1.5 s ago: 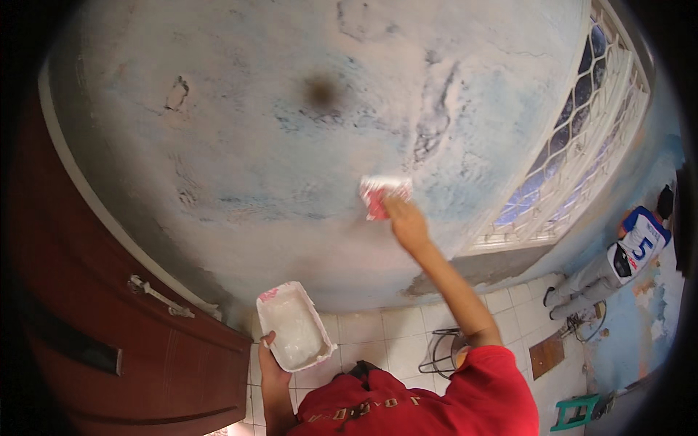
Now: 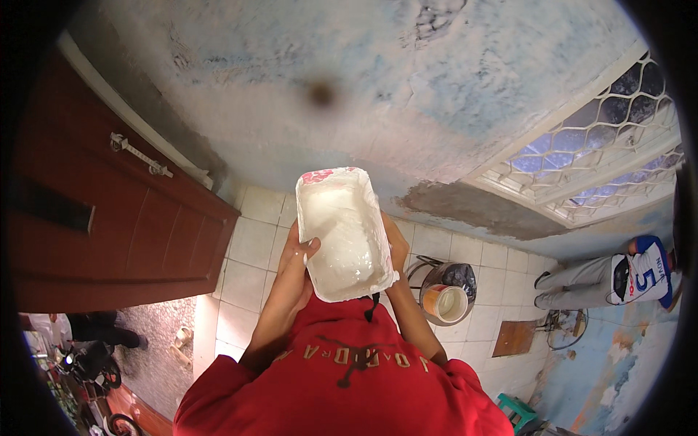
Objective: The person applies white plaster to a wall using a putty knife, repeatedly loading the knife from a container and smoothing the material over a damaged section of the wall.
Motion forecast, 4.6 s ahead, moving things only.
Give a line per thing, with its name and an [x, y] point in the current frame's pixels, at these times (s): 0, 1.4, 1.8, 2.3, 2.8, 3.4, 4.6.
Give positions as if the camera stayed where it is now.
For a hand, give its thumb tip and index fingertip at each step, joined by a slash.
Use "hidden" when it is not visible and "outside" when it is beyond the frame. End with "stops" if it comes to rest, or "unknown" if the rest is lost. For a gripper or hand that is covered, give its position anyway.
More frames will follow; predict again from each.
red putty knife: hidden [263, 131] [268, 135] [267, 160] [249, 196] [295, 27] [286, 27]
pink rectangular plaster container: [344, 233] [203, 152] [204, 137] [218, 146] [232, 137] [228, 151] [228, 163]
left hand: [313, 236]/[312, 214] [196, 145]/[203, 117] [203, 127]/[212, 100] [220, 125]/[229, 113] [224, 118]/[228, 117] [207, 137]/[218, 137] [209, 151]/[219, 147]
right hand: [368, 233]/[374, 211] [266, 127]/[277, 104] [272, 128]/[281, 112] [268, 151]/[276, 141] [253, 186]/[256, 178] [292, 43]/[301, 31] [301, 41]/[287, 18]

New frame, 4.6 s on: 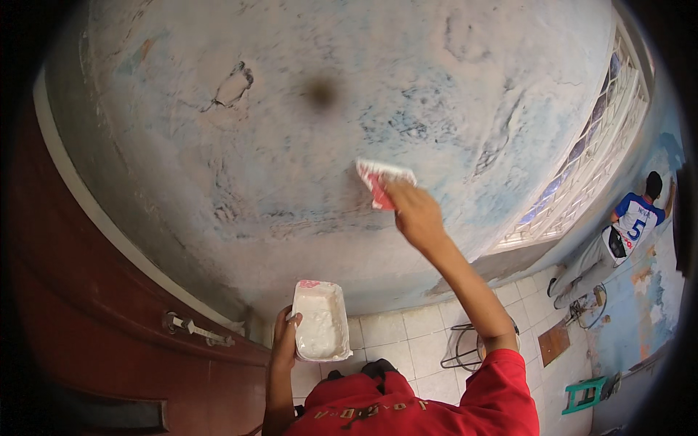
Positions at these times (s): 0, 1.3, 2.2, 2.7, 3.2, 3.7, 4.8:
red putty knife: [384, 182] [433, 109] [390, 211] [421, 199] [390, 148] [362, 109] [402, 89]
pink rectangular plaster container: [321, 320] [320, 337] [339, 362] [333, 357] [306, 334] [293, 331] [291, 333]
left hand: [298, 314]/[295, 305] [298, 335]/[294, 325] [318, 364]/[309, 353] [310, 356]/[301, 347] [282, 330]/[277, 319] [271, 327]/[267, 316] [269, 327]/[269, 317]
right hand: [401, 197]/[388, 174] [434, 144]/[427, 116] [401, 214]/[393, 199] [432, 207]/[423, 191] [399, 174]/[391, 150] [374, 150]/[365, 120] [413, 129]/[402, 99]

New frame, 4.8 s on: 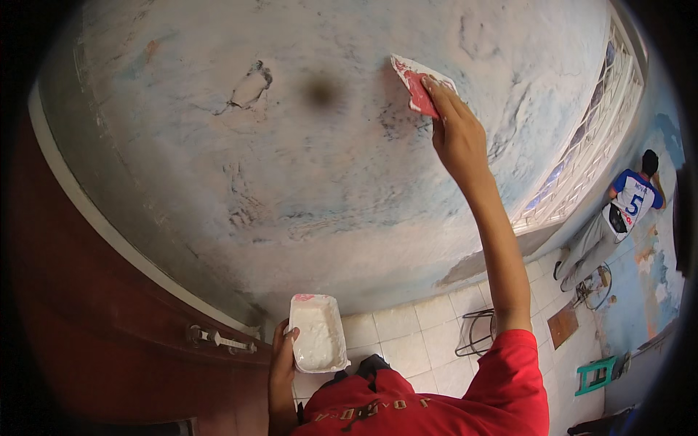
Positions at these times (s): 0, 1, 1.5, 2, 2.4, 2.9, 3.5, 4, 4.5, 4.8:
red putty knife: [422, 87] [456, 238] [478, 197] [501, 145] [517, 142] [514, 169] [497, 171] [460, 205] [436, 196] [466, 130]
pink rectangular plaster container: [317, 332] [369, 309] [418, 307] [436, 308] [421, 306] [419, 302] [414, 305] [406, 307] [403, 314] [394, 324]
left hand: [296, 329]/[293, 319] [347, 306]/[341, 291] [403, 305]/[388, 296] [424, 307]/[406, 300] [410, 306]/[391, 299] [406, 300]/[387, 294] [401, 304]/[385, 297] [391, 309]/[374, 302] [385, 317]/[370, 308] [377, 329]/[362, 319]
right hand: [433, 125]/[423, 97] [469, 241]/[464, 234] [483, 210]/[479, 193] [505, 164]/[503, 148] [521, 166]/[520, 148] [522, 186]/[520, 168] [508, 182]/[506, 167] [468, 210]/[462, 197] [441, 212]/[435, 194] [482, 155]/[477, 134]

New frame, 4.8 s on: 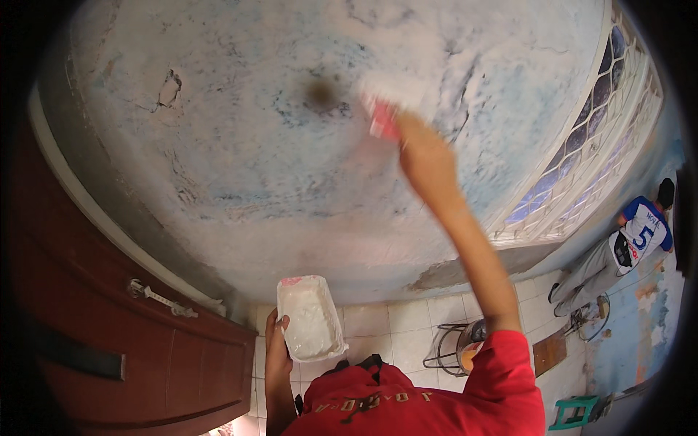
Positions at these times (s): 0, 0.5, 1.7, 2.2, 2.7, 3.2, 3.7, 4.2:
red putty knife: [384, 113] [380, 193] [319, 209] [320, 182] [304, 63] [326, 97] [327, 231] [316, 285]
pink rectangular plaster container: [310, 318] [309, 322] [281, 322] [257, 309] [257, 313] [258, 326] [260, 331] [260, 323]
left hand: [285, 318]/[282, 306] [284, 323]/[280, 310] [256, 319]/[257, 307] [234, 306]/[237, 295] [231, 311]/[237, 300] [233, 324]/[237, 313] [233, 331]/[236, 320] [225, 333]/[239, 317]
right hand: [407, 143]/[396, 117] [394, 201]/[385, 183] [339, 210]/[330, 196] [331, 203]/[321, 181] [322, 96]/[306, 71] [352, 123]/[337, 97] [331, 238]/[330, 237] [314, 304]/[314, 292]

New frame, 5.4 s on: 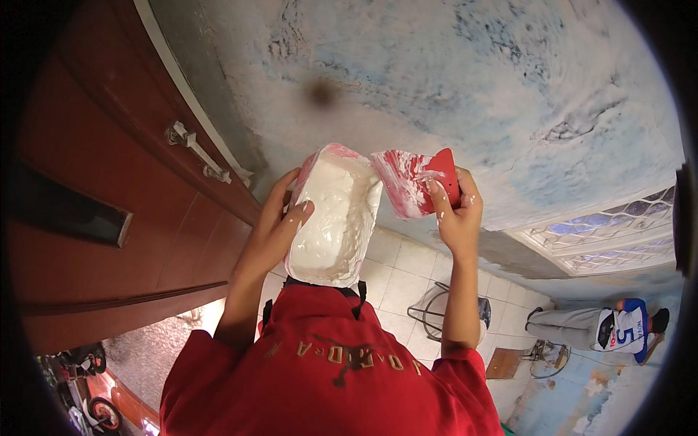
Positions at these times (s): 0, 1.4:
red putty knife: [417, 181] [323, 208]
pink rectangular plaster container: [334, 216] [305, 156]
left hand: [308, 205]/[297, 172] [308, 140]/[303, 122]
right hand: [434, 183]/[438, 169] [333, 198]/[330, 191]

